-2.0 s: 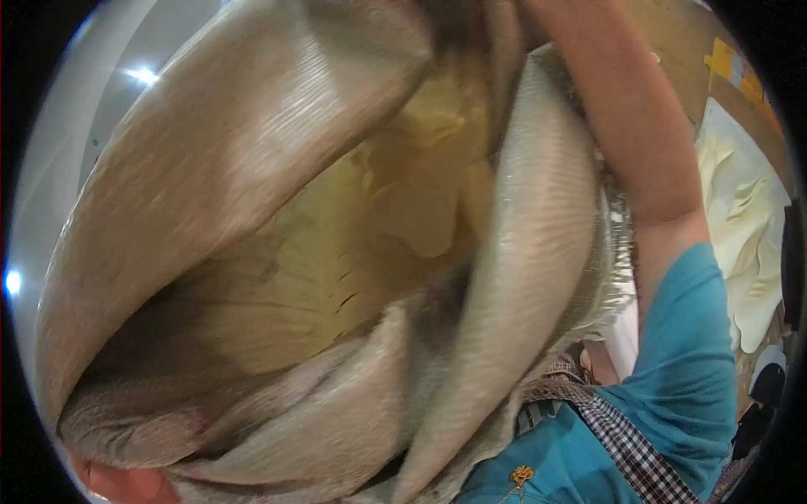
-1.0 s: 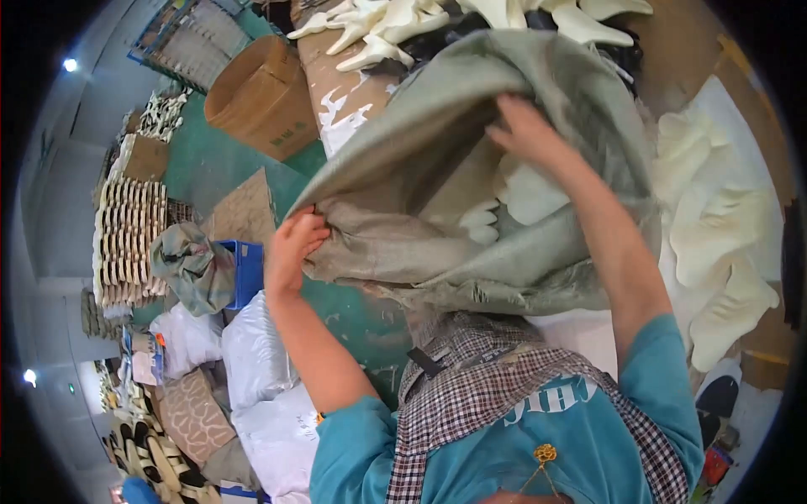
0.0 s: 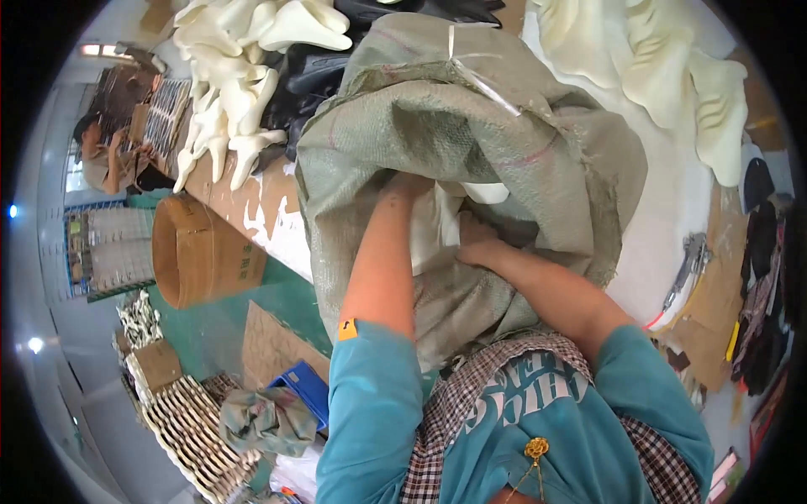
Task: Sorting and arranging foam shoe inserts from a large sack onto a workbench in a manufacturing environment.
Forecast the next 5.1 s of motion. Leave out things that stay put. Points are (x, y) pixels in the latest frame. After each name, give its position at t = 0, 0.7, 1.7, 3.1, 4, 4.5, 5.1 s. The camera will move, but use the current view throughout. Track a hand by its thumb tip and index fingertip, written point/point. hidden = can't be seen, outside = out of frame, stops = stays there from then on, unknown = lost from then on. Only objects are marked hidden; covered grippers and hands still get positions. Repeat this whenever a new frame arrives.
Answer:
large gray-green woven sack: (467, 183) (467, 183) (467, 183) (427, 205) (426, 199) (452, 164) (452, 164)
long nested stack of cream foam inserts: (435, 227) (429, 229) (405, 230) hidden (353, 239) (354, 233) (242, 335)
right hand: (455, 253)/(462, 215) (447, 237)/(469, 230) (418, 266)/(433, 239) (444, 271)/(443, 236) (457, 248)/(449, 232) (414, 297)/(414, 259) (396, 365)/(355, 326)

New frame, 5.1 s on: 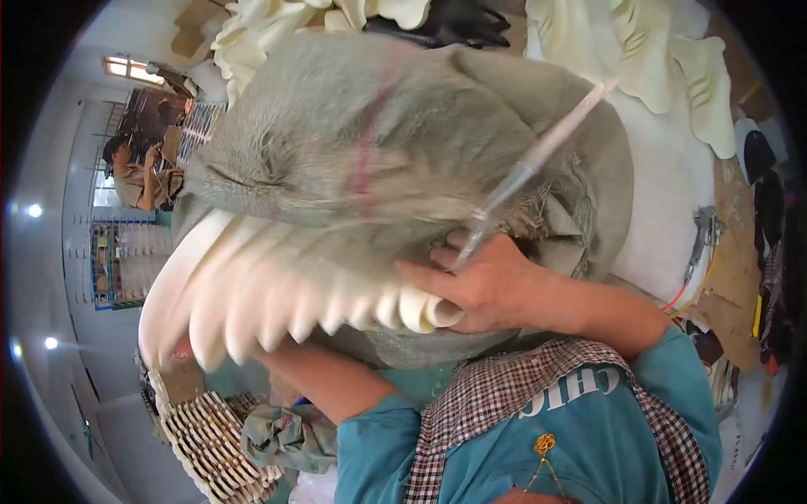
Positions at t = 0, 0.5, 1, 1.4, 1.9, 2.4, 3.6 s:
long nested stack of cream foam inserts: (296, 283) (363, 297) hidden (680, 122) (663, 116) (660, 106) (666, 125)
short nested stack of cream foam inserts: hidden hidden hidden hidden (719, 151) (713, 124) (713, 124)
left hand: (257, 229)/(268, 210) (345, 359)/(318, 319) (209, 70)/(264, 43) (678, 78)/(632, 60) (653, 85)/(629, 80) (683, 116)/(649, 81) (493, 252)/(475, 242)
right hand: (441, 316)/(406, 266) (477, 318)/(457, 270) unknown

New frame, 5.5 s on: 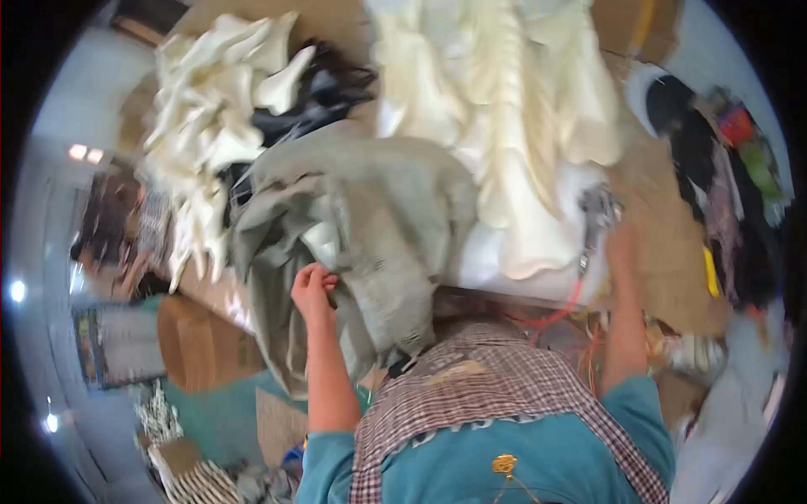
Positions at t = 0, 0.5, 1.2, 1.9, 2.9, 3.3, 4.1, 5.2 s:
large gray-green woven sack: (353, 246) (349, 253) (343, 254) (286, 292) (302, 288) (317, 281) stops
small nested stack of cream foam inserts: hidden hidden (326, 250) (326, 250) (326, 250) (317, 276) (253, 279) (584, 163)
metal spray gun with hoses: (598, 217) (613, 223) (636, 234) stops
left hand: (319, 271)/(319, 268) (311, 288)/(281, 293) (302, 281)/(306, 279) (202, 344)/(205, 342) (208, 300)/(187, 305) (292, 291)/(280, 282) (242, 283)/(229, 240) (252, 280)/(249, 273)
right hand: (600, 221)/(610, 213) (626, 188)/(628, 174) (311, 215)/(305, 180) (243, 268)/(236, 255) (280, 249)/(267, 227) (310, 259)/(318, 221) (274, 271)/(257, 200) (570, 134)/(584, 104)

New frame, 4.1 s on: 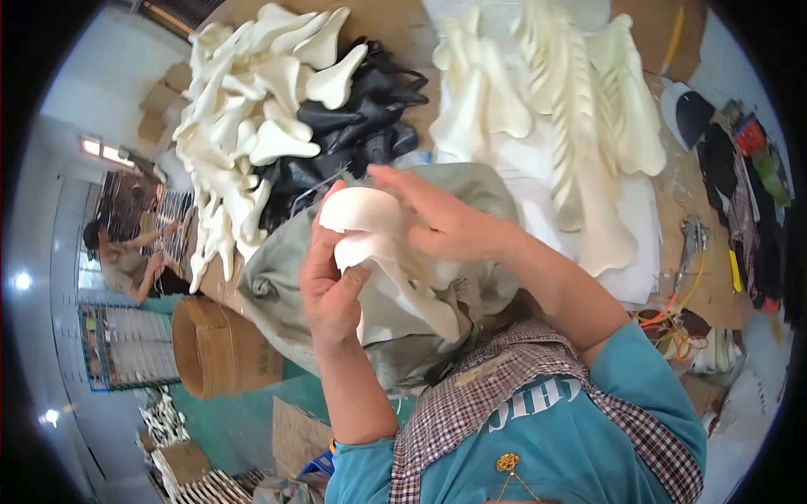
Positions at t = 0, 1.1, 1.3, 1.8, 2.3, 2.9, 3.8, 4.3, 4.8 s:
large gray-green woven sack: (385, 283) (385, 283) (385, 283) (380, 285) (381, 272) (368, 276) (371, 305) (373, 285) (373, 281)
small nested stack of cream foam inserts: (385, 258) (651, 174) (626, 160) stops
nested stack of cream foam inserts: hidden hidden (351, 294) (351, 294) (351, 294) (338, 302) (377, 155) (502, 167) (495, 181)
left hand: (369, 263)/(354, 210) (325, 270)/(319, 262) (386, 312)/(375, 297) (345, 272)/(345, 266) (311, 229)/(300, 230) (309, 268)/(304, 260) (292, 290)/(289, 284) stops
right hand: (398, 252)/(377, 171) (640, 147)/(650, 121) (481, 232)/(461, 207) (401, 293)/(389, 286) (401, 266)/(407, 250) (352, 274)/(358, 278) (438, 93)/(442, 85) (499, 121)/(535, 100) (465, 121)/(476, 117)

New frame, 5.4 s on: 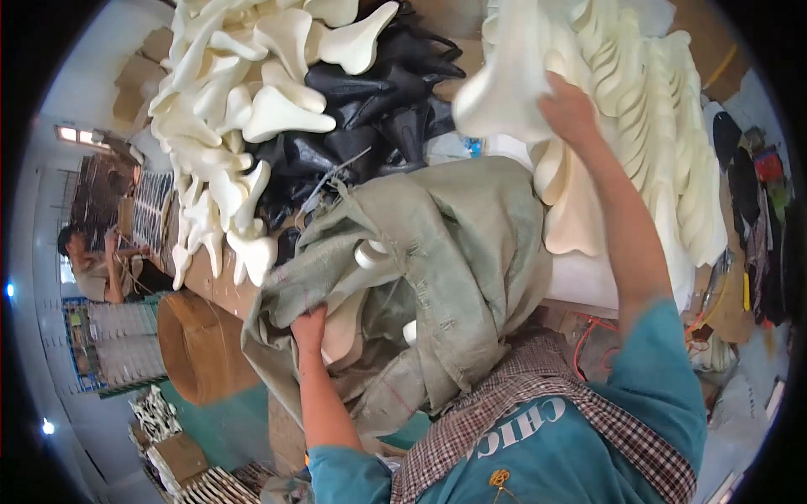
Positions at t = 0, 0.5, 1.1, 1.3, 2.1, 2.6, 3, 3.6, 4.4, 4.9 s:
thin stack of cream foam inserts: hidden (345, 299) (353, 319) (359, 314) (313, 457) (283, 449) (659, 272) (651, 289) (667, 260) (655, 251)
small bunch of white foam inserts: hidden hidden hidden hidden (427, 289) (425, 318) (727, 250) (708, 262) (702, 221) (689, 229)
left hand: (321, 302)/(310, 290) (319, 309)/(312, 303) (340, 318)/(321, 309) (361, 318)/(325, 310) (307, 480)/(278, 471) (278, 478)/(235, 447) (611, 259)/(590, 193) (659, 249)/(651, 245) (663, 218)/(653, 198) (648, 218)/(631, 194)
right hand: (546, 99)/(547, 82) (468, 270)/(448, 247) (427, 310)/(392, 297) (442, 306)/(418, 310) (426, 293)/(408, 290) (448, 400)/(407, 303) (751, 227)/(763, 211) (719, 220)/(736, 201) (700, 274)/(725, 252) (688, 201)/(692, 165)

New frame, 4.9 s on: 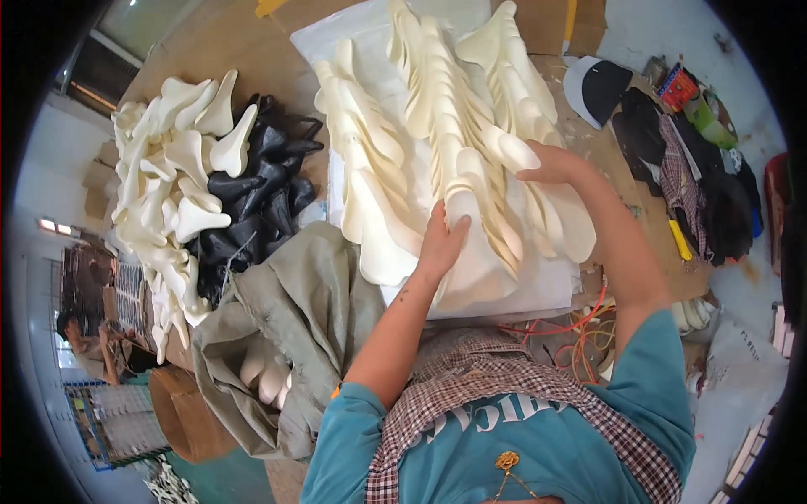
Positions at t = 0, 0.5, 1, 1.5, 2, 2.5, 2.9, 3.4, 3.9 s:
thin stack of cream foam inserts: (477, 246) (480, 254) (379, 303) (394, 263) (396, 267) (382, 266) stops
small bunch of white foam inserts: (549, 202) (555, 177) (567, 161) stops
single cream foam insert: hidden hidden hidden hidden hidden (400, 241) (398, 230) (405, 233) (122, 183)
metal spray gun with hoses: (621, 221) (621, 221) (621, 221) (621, 221) (614, 222) (651, 273) (539, 387) (532, 425) (554, 422)
left hand: (463, 216)/(448, 200) (481, 234)/(465, 210) (360, 296)/(353, 278) (374, 248)/(350, 243) (376, 276)/(361, 242) (373, 259)/(367, 237) (378, 243)/(366, 221) (383, 244)/(372, 223) (268, 214)/(282, 200)
right hand: (521, 176)/(525, 135) (538, 115)/(562, 86) (394, 228)/(392, 208) (455, 172)/(451, 151) (604, 226)/(623, 206) (646, 281)/(646, 271) (523, 422)/(527, 377) (515, 459)/(516, 426) (525, 462)/(550, 412)

